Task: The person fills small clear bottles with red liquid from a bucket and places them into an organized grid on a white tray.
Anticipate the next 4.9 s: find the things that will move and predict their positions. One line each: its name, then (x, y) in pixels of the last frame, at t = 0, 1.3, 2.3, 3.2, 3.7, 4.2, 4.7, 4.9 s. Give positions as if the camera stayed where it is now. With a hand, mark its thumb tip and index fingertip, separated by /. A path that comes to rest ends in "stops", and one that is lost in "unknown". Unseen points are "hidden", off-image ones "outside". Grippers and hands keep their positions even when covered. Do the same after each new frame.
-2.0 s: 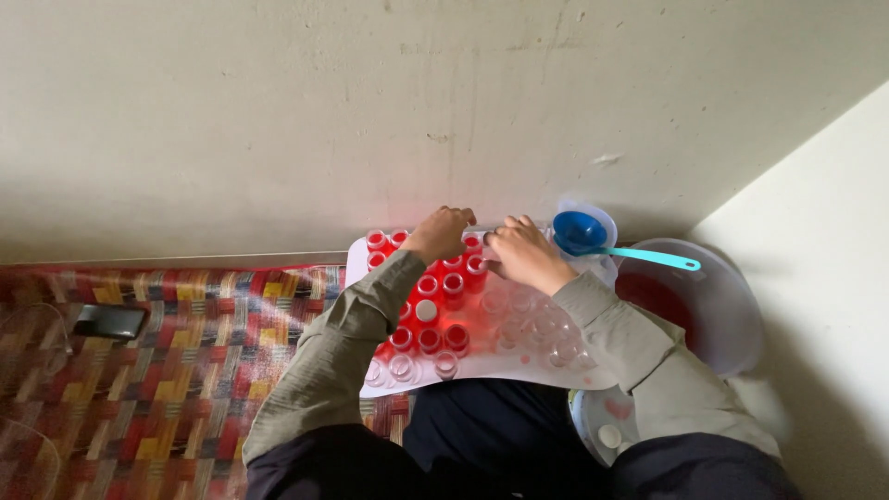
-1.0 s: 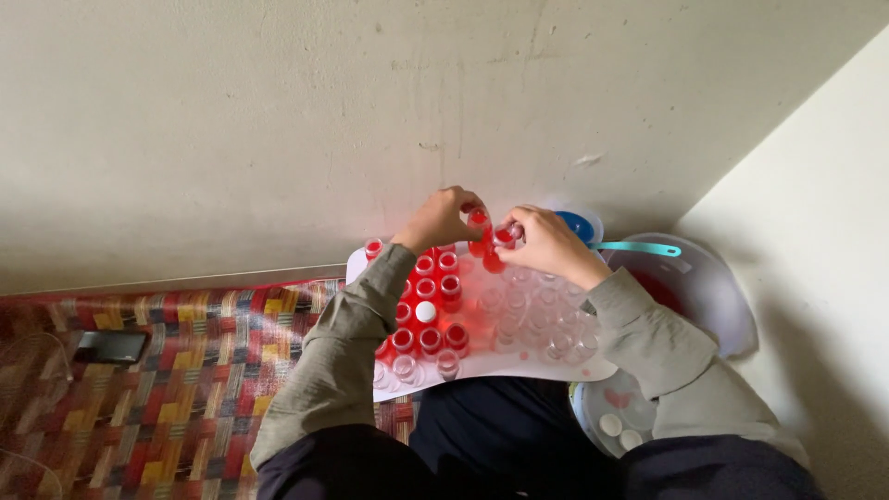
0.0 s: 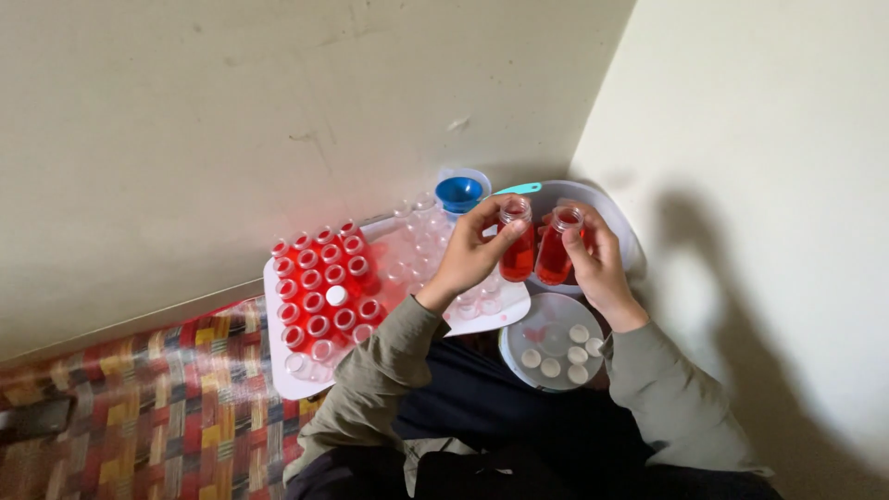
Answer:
small clear plastic bottle: (517, 242) (568, 252) (562, 268) (561, 262) (563, 264) (563, 262) (577, 243) (567, 238)
small clear plastic bottle: (558, 246) (604, 242) (583, 221) (582, 211) (581, 206) (579, 202) (606, 208) (596, 214)
left hand: (523, 223)/(522, 203) (561, 225)/(569, 222) (548, 250)/(560, 252) (544, 249)/(559, 252) (549, 256)/(565, 257) (551, 254)/(563, 257) (570, 227)/(571, 218) (563, 230)/(552, 202)
right hand: (565, 226)/(555, 210) (591, 251)/(598, 222) (584, 241)/(579, 217) (596, 230)/(585, 210) (601, 219)/(583, 206) (597, 211)/(581, 206) (589, 234)/(596, 200) (582, 237)/(588, 199)

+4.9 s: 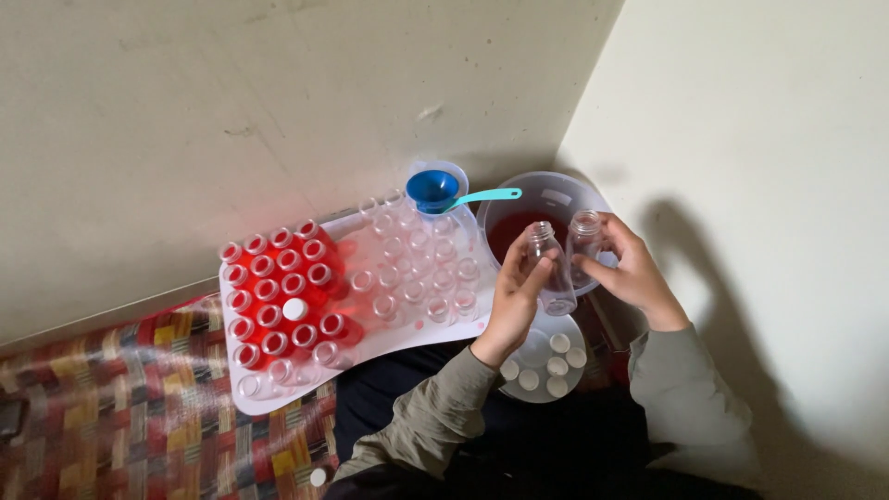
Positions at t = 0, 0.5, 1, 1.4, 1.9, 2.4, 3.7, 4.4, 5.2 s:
small clear plastic bottle: (550, 269) (398, 257) (277, 197) (295, 217) (280, 205) (284, 207) (304, 209) (299, 208) (291, 207)
small clear plastic bottle: (585, 247) (436, 259) (313, 235) (325, 239) (320, 232) (334, 229) (335, 230) (335, 230) hidden
left hand: (546, 260)/(534, 224) (413, 259)/(379, 206) (295, 211)/(268, 158) (312, 233)/(296, 194) (294, 222)/(274, 183) (296, 224)/(277, 186) (314, 224)/(300, 189) (310, 224)/(294, 188) (302, 224)/(283, 189)
right hand: (567, 263)/(576, 220) (434, 266)/(440, 219) (341, 250)/(339, 218) (357, 261)/(352, 225) (346, 253)/(342, 222) (356, 239)/(349, 213) (398, 206)/(400, 193) (373, 211)/(371, 199) (347, 218)/(346, 201)

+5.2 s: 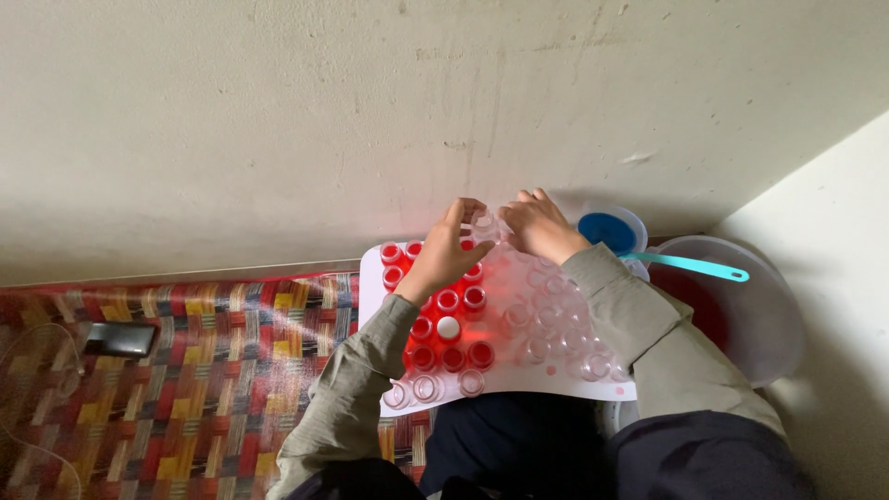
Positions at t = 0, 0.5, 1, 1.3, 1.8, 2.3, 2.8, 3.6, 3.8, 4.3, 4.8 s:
small clear plastic bottle: (485, 228) (485, 228) (498, 236) (504, 245) (512, 252) (510, 253) (512, 251) (508, 248) (504, 250) (495, 271) (495, 271)
left hand: (491, 247)/(481, 209) (493, 244)/(483, 206) (504, 257)/(499, 218) (511, 266)/(509, 228) (517, 276)/(520, 241) (514, 276)/(518, 243) (516, 275)/(518, 241) (514, 273)/(516, 234) (508, 271)/(512, 242) (479, 385)/(475, 359) (518, 348)/(521, 321)
right hand: (503, 240)/(505, 223) (511, 242)/(517, 215) (533, 236)/(537, 222) (530, 232)/(540, 216) (553, 236)/(561, 223) (550, 232)/(557, 214) (538, 265)/(551, 254) (543, 255)/(544, 235) (542, 269)/(545, 248) (505, 379)/(505, 364) (575, 329)/(570, 309)

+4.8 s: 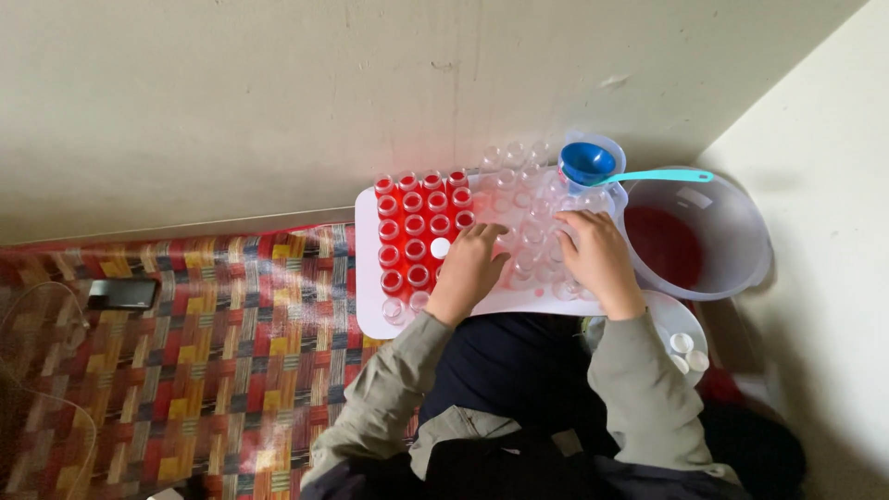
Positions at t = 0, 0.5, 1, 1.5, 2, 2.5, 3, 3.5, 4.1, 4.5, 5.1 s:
small clear plastic bottle: (504, 237) (504, 237) (503, 203) stops
left hand: (507, 257)/(508, 231) (498, 257)/(502, 229) (496, 222)/(502, 197) (495, 219)/(502, 197) (522, 217)/(502, 185) (504, 187)/(506, 167) (495, 189)/(498, 173) (486, 190)/(492, 175) stops
right hand: (558, 235)/(553, 217) (541, 221)/(528, 201) (531, 204)/(525, 186) (533, 199)/(523, 184) (535, 186)/(534, 168) (533, 183)/(528, 163) (520, 182)/(523, 168) (512, 185)/(513, 167) (552, 190)/(549, 171) (542, 184)/(543, 171) (536, 182)/(536, 169)

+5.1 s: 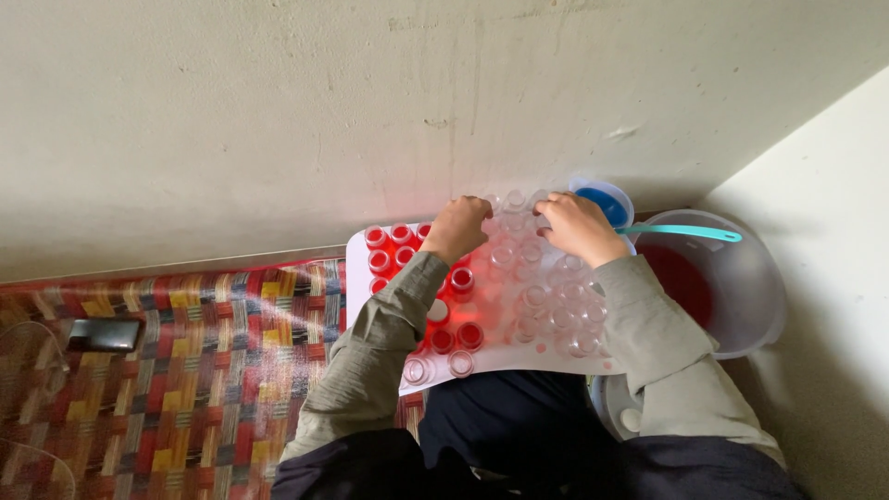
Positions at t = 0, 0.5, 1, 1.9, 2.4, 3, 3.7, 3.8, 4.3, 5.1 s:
left hand: (483, 240)/(487, 219) (481, 231)/(484, 208) (485, 241)/(483, 222) (485, 240)/(486, 218) (492, 237)/(493, 217) (485, 213)/(485, 205) (486, 214)/(490, 211) (486, 215)/(490, 211) (489, 242)/(485, 220) (492, 238)/(489, 218)
right hand: (541, 235)/(541, 221) (551, 232)/(552, 215) (546, 234)/(550, 215) (515, 237)/(521, 221) (519, 235)/(526, 218) (541, 206)/(539, 197) (545, 203)/(536, 206) (544, 205)/(537, 208) (554, 240)/(556, 219) (544, 239)/(551, 220)

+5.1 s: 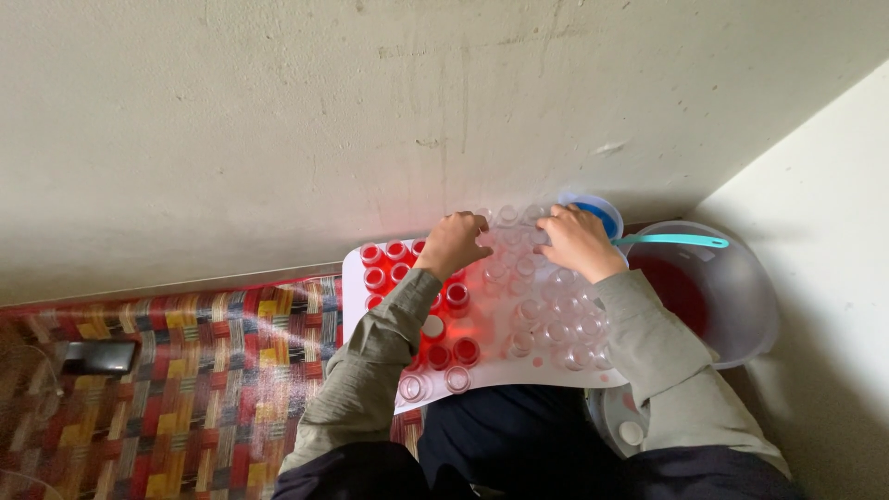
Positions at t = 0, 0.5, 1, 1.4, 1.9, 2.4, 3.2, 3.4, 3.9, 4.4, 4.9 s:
small clear plastic bottle: (561, 282) (561, 282) (561, 282) (561, 282) (561, 282) (561, 282) (561, 282) (561, 282) (561, 282) (590, 344) (578, 340)
left hand: (487, 253)/(483, 233) (492, 258)/(482, 233) (499, 287)/(495, 260) (486, 280)/(487, 255) (488, 279)/(489, 255) (490, 276)/(491, 254) (492, 277)/(491, 254) (493, 277)/(491, 254) (489, 286)/(489, 256) (524, 323)/(524, 296) (510, 316)/(514, 290)
right hand: (538, 253)/(544, 234) (543, 254)/(550, 234) (519, 282)/(529, 267) (513, 277)/(522, 261) (516, 277)/(521, 256) (555, 281)/(556, 261) (544, 270)/(541, 250) (542, 272)/(537, 250) (564, 267)/(563, 250) (566, 317)/(568, 301) (547, 309)/(549, 295)

